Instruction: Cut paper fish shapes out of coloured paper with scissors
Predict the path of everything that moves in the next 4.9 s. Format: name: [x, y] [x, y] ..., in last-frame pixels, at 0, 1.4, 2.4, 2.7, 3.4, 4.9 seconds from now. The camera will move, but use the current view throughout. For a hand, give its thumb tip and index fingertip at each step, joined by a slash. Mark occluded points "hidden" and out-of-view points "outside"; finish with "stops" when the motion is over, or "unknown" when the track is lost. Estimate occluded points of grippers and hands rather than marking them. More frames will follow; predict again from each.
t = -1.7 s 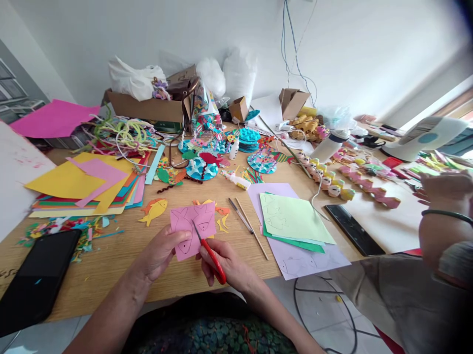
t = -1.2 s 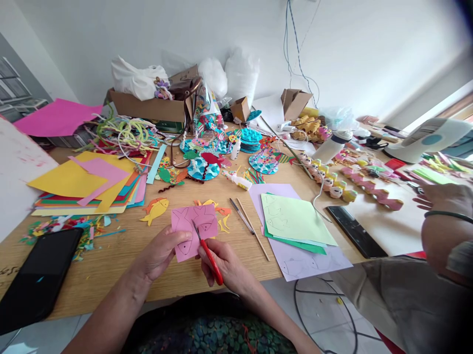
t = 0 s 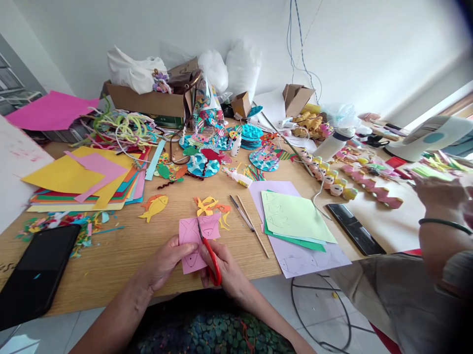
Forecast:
red-handled scissors: [207, 248] [186, 254] [219, 214] [233, 204] [228, 194] [219, 197]
pink paper with fish outline: [209, 230] [189, 232] [194, 219] [206, 205] [193, 196] [174, 208]
pink paper with fish outline: [190, 245] [175, 257] [183, 234] [188, 239] stops
left hand: [205, 244]/[211, 258] [175, 231]/[169, 242] [185, 206]/[183, 216] [215, 209]/[211, 213] [208, 205]/[207, 212] [189, 211]/[188, 218]
right hand: [200, 241]/[198, 264] [176, 249]/[182, 270] [199, 227]/[210, 221] [216, 213]/[224, 207] [212, 202]/[219, 196] [216, 201]/[218, 203]

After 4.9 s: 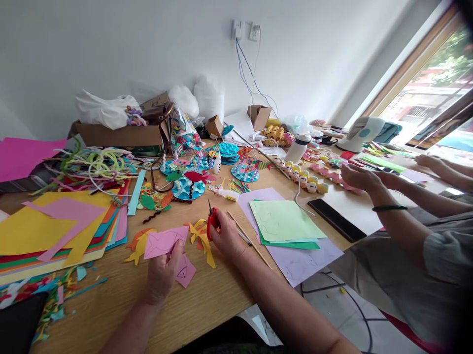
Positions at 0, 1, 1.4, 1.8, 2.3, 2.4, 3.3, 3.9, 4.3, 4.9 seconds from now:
red-handled scissors: [211, 218] [204, 220] [206, 221] [207, 227] [208, 226] [207, 224] [208, 224] [222, 251] [219, 225] [209, 271]
pink paper with fish outline: [166, 242] [169, 246] [166, 244] [164, 242] [162, 242] [159, 239] [170, 241] [168, 240] [182, 238] [165, 241]
left hand: [182, 241]/[183, 249] [185, 246]/[184, 255] [182, 245]/[182, 255] [182, 242]/[183, 254] [181, 242]/[180, 254] [180, 240]/[178, 252] [193, 244]/[193, 253] [198, 243]/[196, 256] [200, 246]/[201, 256] [193, 245]/[192, 251]
right hand: [208, 223]/[211, 225] [204, 226]/[207, 227] [203, 227]/[206, 228] [204, 231]/[206, 233] [201, 230]/[205, 231] [197, 230]/[203, 229] [192, 239]/[202, 229] [207, 255]/[212, 260] [200, 240]/[209, 232] [198, 270]/[212, 286]

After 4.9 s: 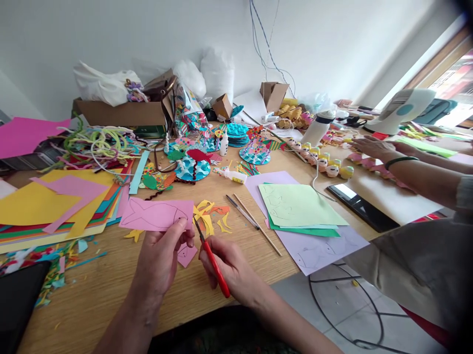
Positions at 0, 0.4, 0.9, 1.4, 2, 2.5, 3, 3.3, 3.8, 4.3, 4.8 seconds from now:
red-handled scissors: [208, 251] [208, 251] [207, 254] [208, 255] [208, 253] [212, 253] [213, 255] [213, 257] [214, 259] stops
pink paper with fish outline: [157, 215] [158, 216] [161, 216] [163, 217] [165, 217] [168, 217] [169, 218] [169, 220] [171, 223] stops
left hand: [190, 221]/[189, 229] [191, 220]/[191, 223] [195, 220]/[193, 226] [195, 222]/[195, 226] [196, 223]/[196, 228] [198, 226]/[199, 233] [199, 229]/[199, 236] [197, 228]/[195, 232] [197, 232]/[197, 237] [198, 234]/[197, 240] [199, 235]/[198, 243]
right hand: [195, 249]/[211, 268] [197, 249]/[210, 268] [194, 248]/[207, 267] [197, 247]/[205, 268] [197, 250]/[207, 269] [197, 252]/[208, 269] [203, 252]/[215, 273] [198, 258]/[214, 275] [200, 259]/[215, 277] stops

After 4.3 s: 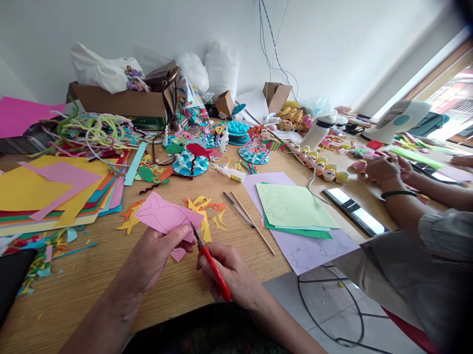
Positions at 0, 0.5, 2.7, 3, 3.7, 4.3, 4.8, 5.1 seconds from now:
red-handled scissors: [207, 256] [207, 257] [205, 259] stops
pink paper with fish outline: [167, 216] [167, 218] [171, 222] [172, 223] [174, 227] [172, 229] [174, 228] [176, 227]
right hand: [192, 255]/[207, 274] [195, 256]/[208, 275] [194, 258]/[209, 277] [192, 260]/[206, 276] [194, 261]/[207, 278] stops

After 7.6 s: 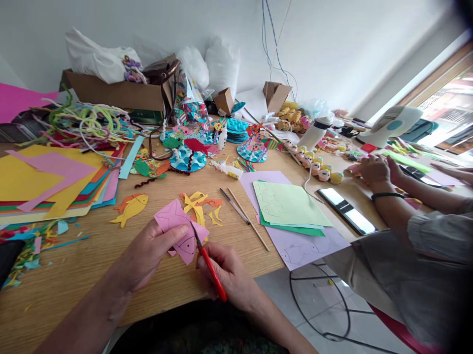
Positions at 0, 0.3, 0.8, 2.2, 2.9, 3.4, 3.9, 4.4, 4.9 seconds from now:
pink paper with fish outline: [177, 225] [177, 227] [177, 229] [178, 233] [179, 233] [179, 234] [181, 235] [181, 234] [181, 239]
left hand: [192, 229]/[192, 235] [191, 230]/[191, 239] [190, 231]/[187, 238] [191, 233]/[189, 242] [192, 229]/[190, 244] [193, 231]/[188, 246] [196, 232]/[190, 243] [195, 230]/[191, 240] [193, 231]/[187, 245]

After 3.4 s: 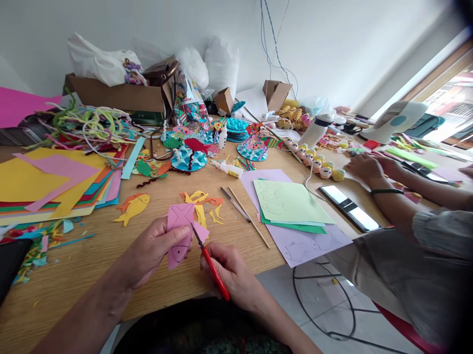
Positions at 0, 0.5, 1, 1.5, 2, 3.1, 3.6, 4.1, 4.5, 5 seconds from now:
red-handled scissors: [207, 256] [208, 257] [208, 256] [207, 257] [207, 258] [207, 258] [208, 258] [208, 259] [208, 259] [211, 269]
pink paper with fish outline: [180, 231] [181, 232] [181, 232] [182, 237] [181, 235] [183, 237] [184, 237] [184, 238] [182, 239] [190, 236]
left hand: [194, 229]/[188, 243] [196, 229]/[191, 240] [195, 227]/[191, 238] [193, 229]/[187, 242] [192, 225]/[196, 229] [193, 223]/[200, 224] [196, 226]/[203, 227] [197, 225]/[202, 226] [191, 223]/[191, 228] [193, 222]/[188, 223]
right hand: [195, 257]/[210, 273] [195, 256]/[209, 273] [198, 255]/[212, 273] [196, 257]/[211, 274] [198, 257]/[211, 274] [200, 258]/[212, 273] [201, 256]/[213, 274] [202, 256]/[215, 273] [201, 257]/[214, 273] [193, 260]/[197, 277]

